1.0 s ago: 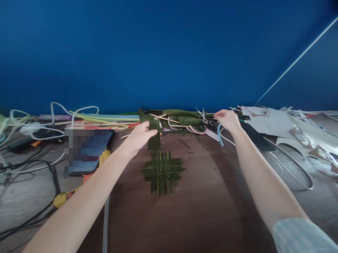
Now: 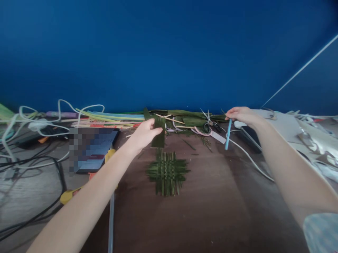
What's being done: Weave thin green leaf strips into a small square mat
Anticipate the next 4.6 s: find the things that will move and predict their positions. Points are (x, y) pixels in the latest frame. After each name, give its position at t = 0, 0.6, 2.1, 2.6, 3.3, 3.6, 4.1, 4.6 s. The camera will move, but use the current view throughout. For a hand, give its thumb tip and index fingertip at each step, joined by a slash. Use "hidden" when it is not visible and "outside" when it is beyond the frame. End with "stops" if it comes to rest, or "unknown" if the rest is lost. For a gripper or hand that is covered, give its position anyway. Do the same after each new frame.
green leaf piece: (159, 135) (160, 135) (170, 139) (172, 140) (167, 141) (169, 142) stops
light blue strip: (230, 126) (219, 122) (226, 127) stops
left hand: (163, 129)/(164, 127) (165, 130)/(165, 128) (176, 139)/(173, 134) (177, 140)/(176, 134) (171, 137)/(172, 133) (171, 138)/(171, 137) (173, 139)/(171, 136) (175, 139)/(174, 136)
right hand: (224, 115)/(225, 117) (224, 111)/(219, 108) (177, 140)/(178, 143) (180, 139)/(180, 141) (189, 135)/(187, 137) (188, 132)/(183, 133) (176, 140)/(177, 143) (177, 140)/(179, 142)

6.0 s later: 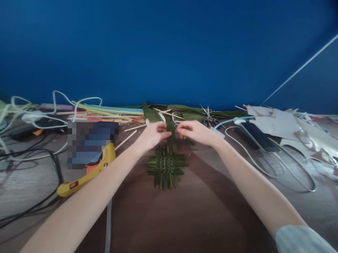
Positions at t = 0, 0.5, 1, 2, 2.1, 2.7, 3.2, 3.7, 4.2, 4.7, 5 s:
left hand: (174, 135)/(169, 134) (176, 135)/(172, 133) (178, 137)/(173, 133) (172, 136)/(171, 126) (173, 137)/(171, 127) (174, 136)/(172, 127) (176, 134)/(175, 121) (175, 134)/(174, 124) (176, 137)/(175, 126) (177, 137)/(170, 129) (179, 137)/(170, 132)
right hand: (180, 132)/(179, 136) (178, 136)/(179, 139) (180, 136)/(181, 138) (179, 134)/(178, 137) (176, 138)/(177, 141) (177, 138)/(178, 142) (187, 132)/(189, 136) (185, 136)/(188, 136) (186, 129)/(186, 132) (176, 140)/(177, 142) (175, 139)/(178, 142)

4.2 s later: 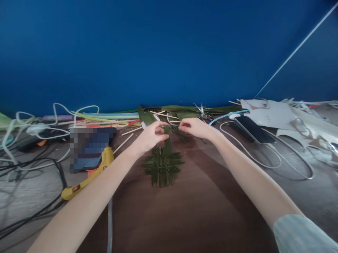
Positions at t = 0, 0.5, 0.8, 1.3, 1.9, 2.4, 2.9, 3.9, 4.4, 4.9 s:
left hand: (170, 137)/(168, 127) (170, 137)/(164, 130) (172, 137)/(164, 132) (170, 137)/(165, 133) (169, 139)/(165, 134) (169, 140)/(164, 135) (168, 135)/(164, 127) (170, 139)/(166, 135) (170, 138)/(167, 133) (167, 134)/(164, 128)
right hand: (179, 129)/(181, 131) (170, 140)/(171, 142) (169, 139)/(172, 141) (170, 139)/(172, 141) (170, 138)/(172, 141) (171, 139)/(174, 141) (181, 127)/(183, 130) (171, 138)/(173, 141) (175, 134)/(176, 136) (183, 130)/(186, 133)

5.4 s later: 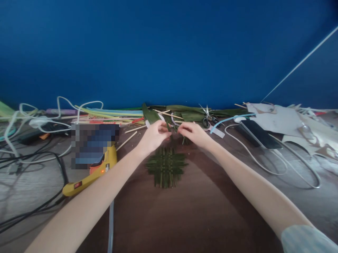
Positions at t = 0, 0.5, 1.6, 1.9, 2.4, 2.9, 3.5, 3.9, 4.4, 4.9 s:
broad green leaf piece: (152, 117) (152, 117) (152, 117) (152, 117) (155, 118) (154, 119) (162, 127) (164, 131) (162, 129) (165, 133)
left hand: (171, 134)/(169, 129) (172, 135)/(170, 133) (171, 135)/(170, 135) (174, 138)/(171, 139) (150, 129)/(153, 127) (152, 132)/(155, 129) (167, 126)/(166, 122) (169, 131)/(170, 129) (169, 127)/(169, 125) (170, 133)/(170, 129)
right hand: (179, 131)/(180, 134) (174, 137)/(175, 139) (187, 130)/(189, 132) (173, 135)/(175, 140) (185, 130)/(185, 128) (163, 126)/(166, 127) (169, 127)/(170, 129) (173, 131)/(175, 134) (185, 129)/(186, 131) (177, 130)/(179, 133)

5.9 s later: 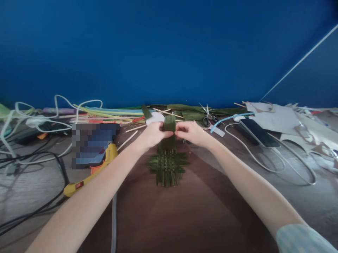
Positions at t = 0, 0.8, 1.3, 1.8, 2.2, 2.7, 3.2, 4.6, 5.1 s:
right hand: (177, 135)/(180, 137) (178, 136)/(181, 138) (178, 137)/(181, 138) (188, 127)/(189, 129) (188, 128)/(190, 127) (186, 128)/(187, 129) (178, 136)/(178, 138) (178, 136)/(180, 137) (179, 136)/(181, 138)

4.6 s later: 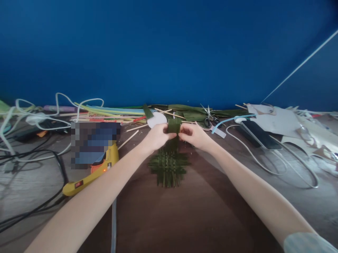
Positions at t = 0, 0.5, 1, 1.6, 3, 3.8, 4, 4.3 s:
broad green leaf piece: (173, 134) (173, 135) (172, 135) (171, 134) (168, 130) (172, 135) stops
left hand: (176, 135)/(178, 134) (177, 136)/(178, 133) (177, 134)/(178, 132) (175, 131)/(177, 130) (173, 127)/(174, 127) (174, 135)/(176, 131) (175, 135)/(176, 132) (174, 135)/(175, 134)
right hand: (180, 136)/(181, 137) (181, 136)/(183, 138) (188, 130)/(189, 132) (185, 131)/(186, 126) (189, 129)/(190, 132) (178, 134)/(178, 136) (178, 135)/(179, 138) (178, 136)/(179, 139)

